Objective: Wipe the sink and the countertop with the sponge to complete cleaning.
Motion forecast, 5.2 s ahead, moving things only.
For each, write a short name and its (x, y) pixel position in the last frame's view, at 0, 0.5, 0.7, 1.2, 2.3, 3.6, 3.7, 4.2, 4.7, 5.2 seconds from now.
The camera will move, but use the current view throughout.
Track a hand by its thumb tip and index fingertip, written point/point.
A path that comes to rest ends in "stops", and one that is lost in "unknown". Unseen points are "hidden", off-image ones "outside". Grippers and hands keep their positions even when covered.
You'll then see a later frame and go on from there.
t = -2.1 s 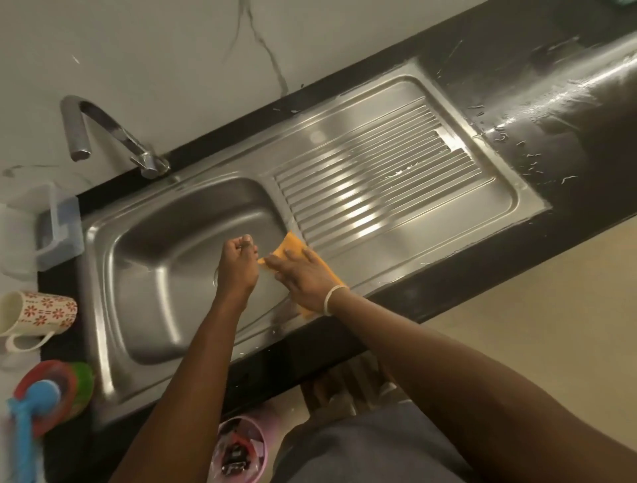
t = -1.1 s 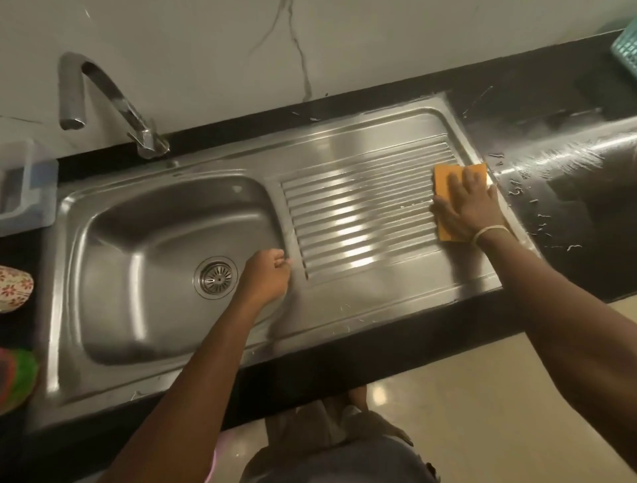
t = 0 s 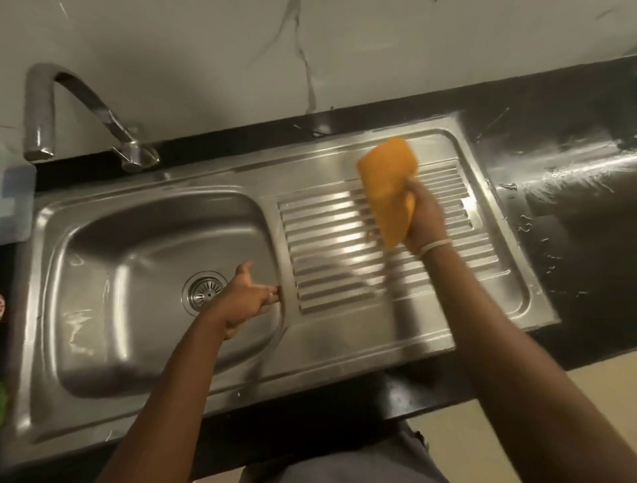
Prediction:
orange sponge cloth: (388, 189) (426, 173) (432, 166) (311, 197) (404, 162) (77, 230) (70, 237) (60, 252) (64, 270) (61, 322)
clear plastic container: (14, 197) (14, 197) (14, 197) (14, 197) (14, 197) (14, 197) (14, 197) (14, 197) outside outside
left hand: (271, 298)/(251, 261) (275, 289)/(266, 261) (275, 288)/(266, 260) (274, 290)/(264, 257) (270, 299)/(279, 289) (49, 339)/(33, 312) (41, 349)/(24, 322) outside outside outside
right hand: (405, 178)/(386, 183) (397, 180)/(409, 156) (409, 167)/(420, 145) (284, 195)/(294, 172) (385, 151)/(395, 147) (49, 237)/(52, 215) (39, 247)/(43, 225) (30, 261)/(41, 251) (34, 281)/(35, 258) (44, 332)/(34, 311)

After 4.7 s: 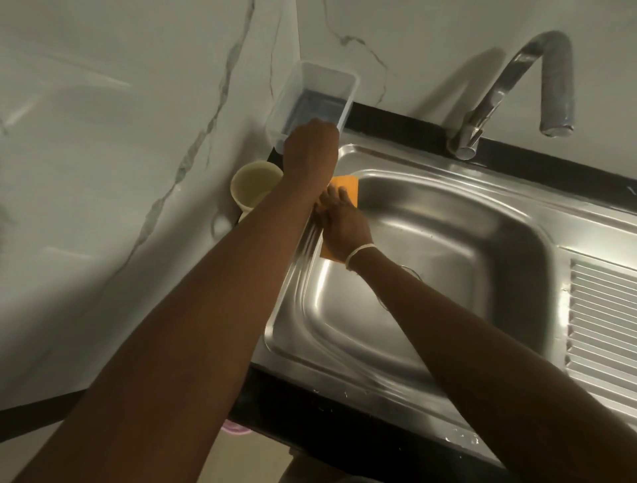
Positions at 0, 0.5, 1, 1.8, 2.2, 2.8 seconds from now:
orange sponge cloth: (340, 209) (320, 255) (303, 303) (378, 380) (549, 413) (463, 272)
left hand: (319, 134)/(319, 137) (287, 177)/(273, 170) (269, 322)/(244, 286) (324, 305)/(316, 282) (401, 335)/(398, 307) (382, 311)/(380, 286)
right hand: (319, 207)/(322, 185) (309, 257)/(303, 232) (297, 335)/(275, 306) (397, 417)/(370, 386) (549, 436)/(519, 426) (442, 272)/(454, 260)

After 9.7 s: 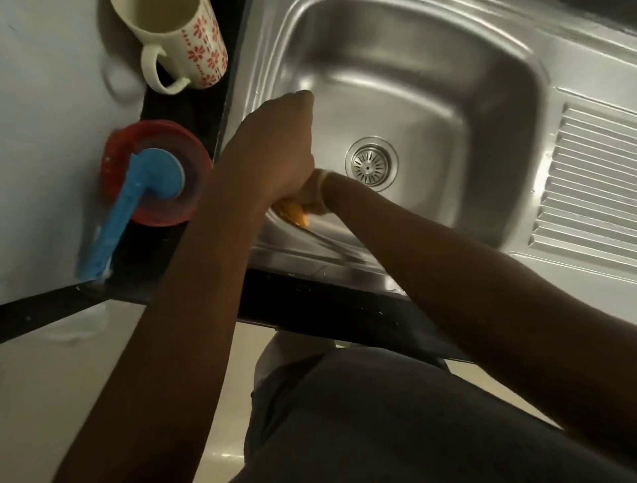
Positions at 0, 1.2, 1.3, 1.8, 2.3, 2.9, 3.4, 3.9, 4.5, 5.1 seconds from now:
orange sponge cloth: (291, 211) (321, 281) (372, 289) (530, 313) (305, 278) (189, 263) (134, 262) (201, 133) (247, 121) (285, 118)
red and green bowl stack with blue brush: (157, 173) (157, 173) (157, 173) (157, 173) (177, 169) (182, 155) (135, 162) (160, 187) (182, 166) (163, 175)
cream mug with red flowers: (177, 40) (177, 40) (177, 40) (177, 40) (177, 40) (177, 40) (177, 40) (177, 40) (177, 40) (189, 19)
left hand: (292, 139)/(305, 93) (234, 194)/(241, 162) (257, 206)/(260, 176) (338, 216)/(331, 182) (244, 224)/(157, 137) (205, 209)/(149, 119) (169, 223)/(78, 109) (189, 240)/(114, 149) (200, 210)/(146, 124) (202, 65)/outside
right hand: (308, 212)/(316, 219) (329, 313)/(308, 293) (385, 315)/(361, 296) (518, 348)/(511, 310) (315, 317)/(290, 289) (213, 301)/(178, 283) (146, 263)/(134, 236) (206, 199)/(169, 162) (274, 143)/(258, 102) (286, 100)/(291, 64)

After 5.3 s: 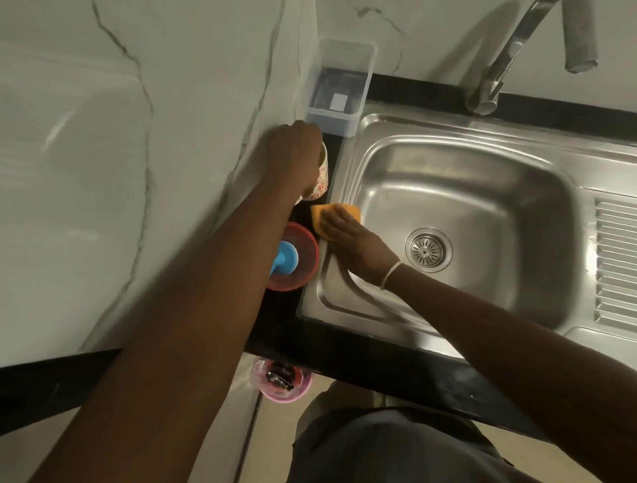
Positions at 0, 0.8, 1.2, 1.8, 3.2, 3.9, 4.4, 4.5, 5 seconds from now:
orange sponge cloth: (335, 221) (291, 192) (347, 157) (387, 161) (308, 113) (420, 82) (454, 123) (470, 145) (493, 201)
cream mug with red flowers: (314, 171) (316, 141) (319, 165) (313, 174) (307, 167) stops
clear plastic container: (337, 88) (337, 88) (337, 88) (337, 88) (348, 35) (338, 67) (339, 78) (339, 80) (340, 85)
left hand: (311, 182)/(306, 140) (319, 160)/(301, 103) (322, 174)/(304, 126) (311, 183)/(307, 138) (336, 64)/(335, 50) (331, 110)/(333, 92) (327, 121)/(331, 107) (333, 130)/(336, 111) (473, 176)/(438, 182)
right hand: (336, 244)/(325, 220) (299, 192)/(289, 180) (327, 185)/(319, 155) (388, 160)/(385, 146) (310, 121)/(310, 122) (430, 95)/(415, 86) (458, 138)/(451, 125) (472, 162)/(464, 144) (510, 192)/(499, 186)

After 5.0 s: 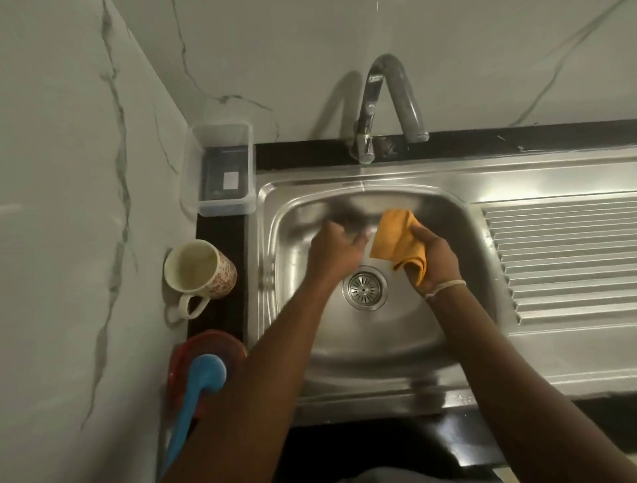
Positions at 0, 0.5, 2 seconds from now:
orange sponge cloth: (400, 242) (381, 244) (223, 175)
left hand: (372, 230)/(346, 238) (371, 224)/(366, 222) (206, 146)/(190, 128)
right hand: (410, 231)/(400, 227) (403, 220)/(387, 229) (218, 164)/(225, 167)

